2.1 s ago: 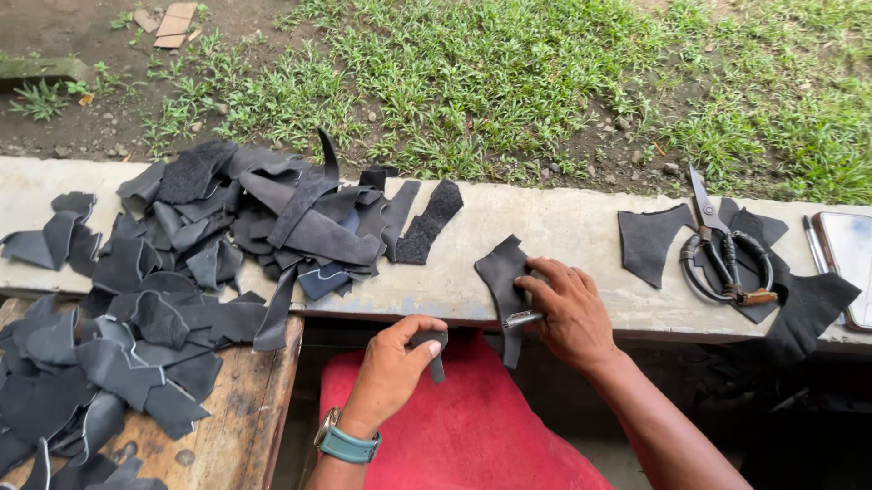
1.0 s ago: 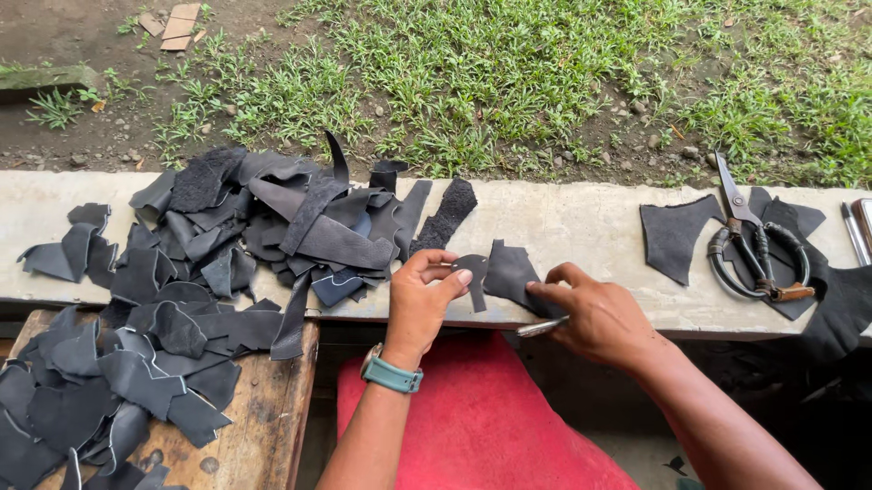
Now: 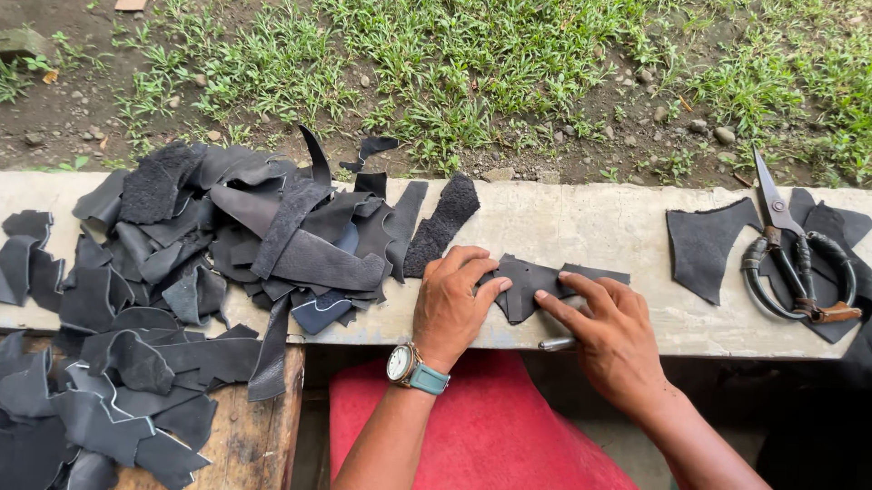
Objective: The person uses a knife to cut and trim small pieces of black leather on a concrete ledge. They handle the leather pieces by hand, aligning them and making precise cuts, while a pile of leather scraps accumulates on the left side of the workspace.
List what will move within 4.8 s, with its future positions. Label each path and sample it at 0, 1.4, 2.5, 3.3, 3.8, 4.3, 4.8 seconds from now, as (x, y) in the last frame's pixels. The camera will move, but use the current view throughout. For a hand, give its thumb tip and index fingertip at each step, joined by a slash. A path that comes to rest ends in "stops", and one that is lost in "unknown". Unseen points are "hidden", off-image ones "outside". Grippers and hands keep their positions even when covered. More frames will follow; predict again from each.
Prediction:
small black leather template: (501, 284) (508, 284) (403, 259) (572, 283) stops
silver pen: (557, 343) (569, 368) (566, 258) (590, 352) (595, 359) stops
tapered black leather scrap: (537, 283) (542, 288) (522, 274) (526, 237) stops
left hand: (505, 284)/(495, 267) (513, 298)/(486, 274) (396, 263)/(369, 256) (563, 283)/(559, 263) (567, 293)/(558, 264) stops
right hand: (583, 327)/(540, 295) (592, 347)/(561, 299) (550, 282)/(569, 257) (586, 332)/(583, 313) stops

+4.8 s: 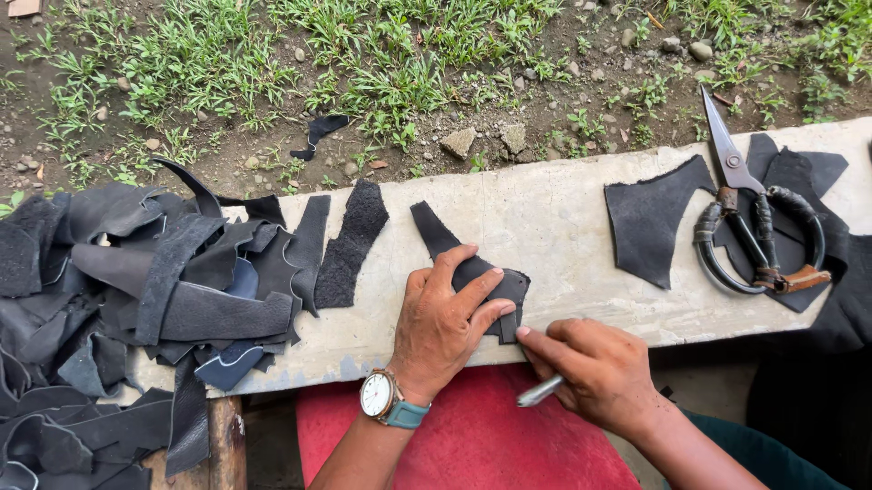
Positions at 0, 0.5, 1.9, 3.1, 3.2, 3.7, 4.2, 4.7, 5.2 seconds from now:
small black leather template: (510, 293) hidden (518, 297) (525, 249) (527, 250) (529, 243) hidden hidden hidden
silver pen: (540, 391) (742, 276) (714, 262) (521, 276) (523, 275) (519, 264) (515, 253) (523, 251) (519, 234)
tapered black leather scrap: (452, 248) (455, 251) (468, 251) (490, 224) (495, 226) (495, 221) stops
left hand: (510, 310)/(499, 274) (516, 329)/(513, 316) (487, 312)/(518, 295) (527, 275)/(530, 266) (526, 277)/(528, 261) (547, 288)/(555, 251) (543, 285)/(559, 259) (544, 283)/(560, 254) (551, 283)/(576, 263)
right hand: (535, 352)/(525, 329) (693, 269)/(677, 250) (699, 259)/(690, 250) (514, 318)/(536, 315) (513, 315)/(526, 306) (514, 303)/(515, 289) (515, 293)/(508, 276) (519, 295)/(534, 291) (518, 284)/(509, 263)

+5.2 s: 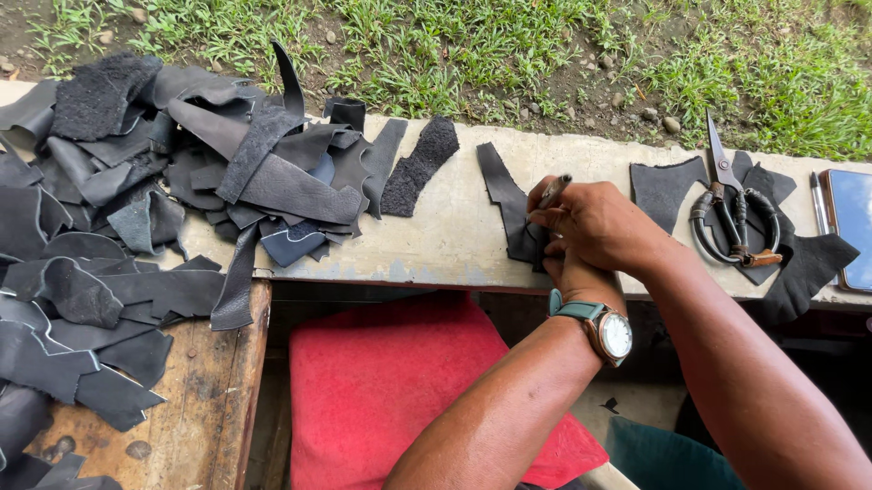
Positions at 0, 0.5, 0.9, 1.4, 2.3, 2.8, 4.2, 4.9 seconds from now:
silver pen: (553, 192) (541, 188) (567, 174) (575, 183) (586, 193) (588, 206) (579, 246) (639, 222)
tapered black leather scrap: (510, 203) (498, 199) (513, 199) (498, 201) (503, 196) (502, 194) (490, 180) (491, 194)
left hand: (547, 262)/(567, 251) (583, 270)/(572, 243) (573, 271)/(564, 240) (531, 268)/(533, 242) (528, 254)/(535, 242) (535, 255)/(533, 242) (528, 253)/(526, 235) (521, 256)/(522, 245)
right hand: (546, 233)/(539, 218) (531, 216)/(532, 206) (546, 202)/(550, 192) (561, 203)/(564, 197) (571, 208)/(574, 206) (570, 221)/(572, 217) (555, 264)/(555, 256) (594, 230)/(596, 224)

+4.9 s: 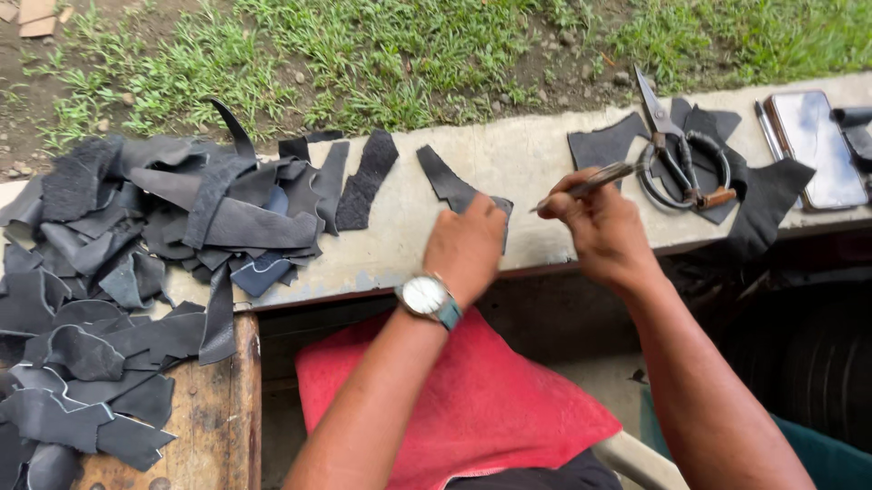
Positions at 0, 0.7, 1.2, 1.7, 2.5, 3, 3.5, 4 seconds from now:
small black leather template: (503, 210) (491, 218) (496, 214) (489, 209) (436, 251) (451, 266) (424, 268) hidden
silver pen: (589, 184) (502, 177) (554, 165) (526, 179) (547, 196) (520, 194) (478, 206) (295, 342)
tapered black leather scrap: (452, 186) (461, 193) (460, 198) (456, 193) (471, 212) (488, 204) (408, 200) outside
left hand: (493, 239)/(493, 228) (530, 260)/(528, 264) (508, 251)/(507, 231) (498, 248)/(499, 225) (448, 279)/(411, 233) (455, 278)/(443, 261) (414, 281)/(411, 281) outside
right hand: (548, 200)/(550, 194) (490, 196)/(492, 189) (527, 181)/(530, 180) (515, 193)/(518, 186) (534, 226)/(546, 206) (509, 236)/(536, 197) (471, 255)/(466, 241) (290, 382)/(288, 337)

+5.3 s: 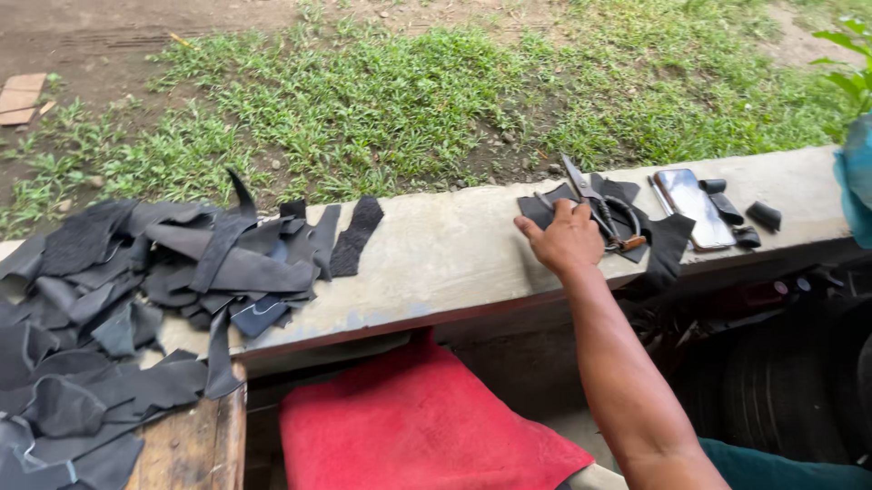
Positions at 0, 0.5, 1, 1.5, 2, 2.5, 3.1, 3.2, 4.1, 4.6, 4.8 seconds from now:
small black leather template: hidden (238, 477) (280, 460) (295, 453) (302, 453) (301, 442) (405, 420) (413, 437) outside outside outside
silver pen: (545, 203) (484, 257) (478, 273) (508, 252) (551, 271) (521, 250) (559, 219) (541, 207) (160, 378) (186, 304) (188, 314)
broad black leather scrap: (541, 212) (459, 263) (441, 270) (476, 253) (522, 263) (517, 273) (556, 225) (545, 232) hidden hidden hidden
long notched black leather strip: (157, 384) (157, 384) (157, 384) (157, 384) (157, 384) (157, 384) (157, 384) (157, 384) (149, 403) (131, 351) (135, 354)
right hand: (513, 223)/(553, 211) (467, 297)/(483, 250) (471, 290)/(477, 268) (493, 270)/(488, 259) (537, 277)/(549, 273) (517, 271)/(525, 244) (551, 239)/(554, 211) (540, 233)/(543, 209) (188, 407)/(180, 361) (190, 342)/(187, 334) (193, 334)/(196, 328)

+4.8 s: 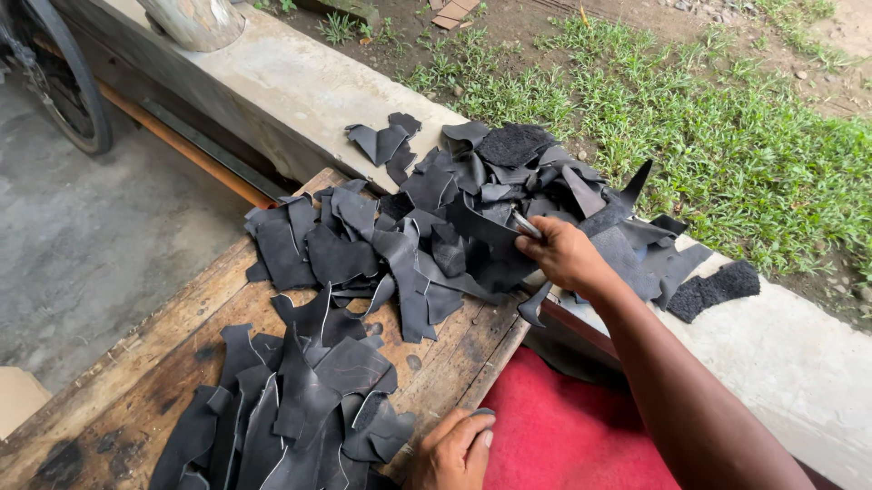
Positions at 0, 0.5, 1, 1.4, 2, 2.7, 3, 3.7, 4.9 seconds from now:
small black leather template: (482, 412) (514, 333) (683, 345) outside (664, 469) (793, 389) (794, 390) (800, 387) (763, 371)
silver pen: (527, 226) (615, 312) (829, 440) (841, 341) (815, 453) (815, 456) (814, 456) outside outside
long notched black leather strip: (488, 229) (537, 306) (750, 406) (792, 440) (806, 431) (804, 444) (801, 443) (803, 443) (751, 414)
left hand: (485, 434)/(487, 418) (523, 353)/(522, 332) (699, 362)/(697, 357) (726, 477)/(732, 489) (671, 449)/(670, 429) (797, 392)/(781, 364) (799, 390)/(787, 362) (777, 397)/(794, 385) (762, 412)/(787, 392)
right hand: (520, 243)/(521, 240) (583, 329)/(567, 322) (779, 447)/(759, 424) (826, 375)/(851, 346) (811, 465)/(818, 416) (809, 451)/(815, 421) (807, 449)/(811, 419) outside (858, 369)/(853, 362)

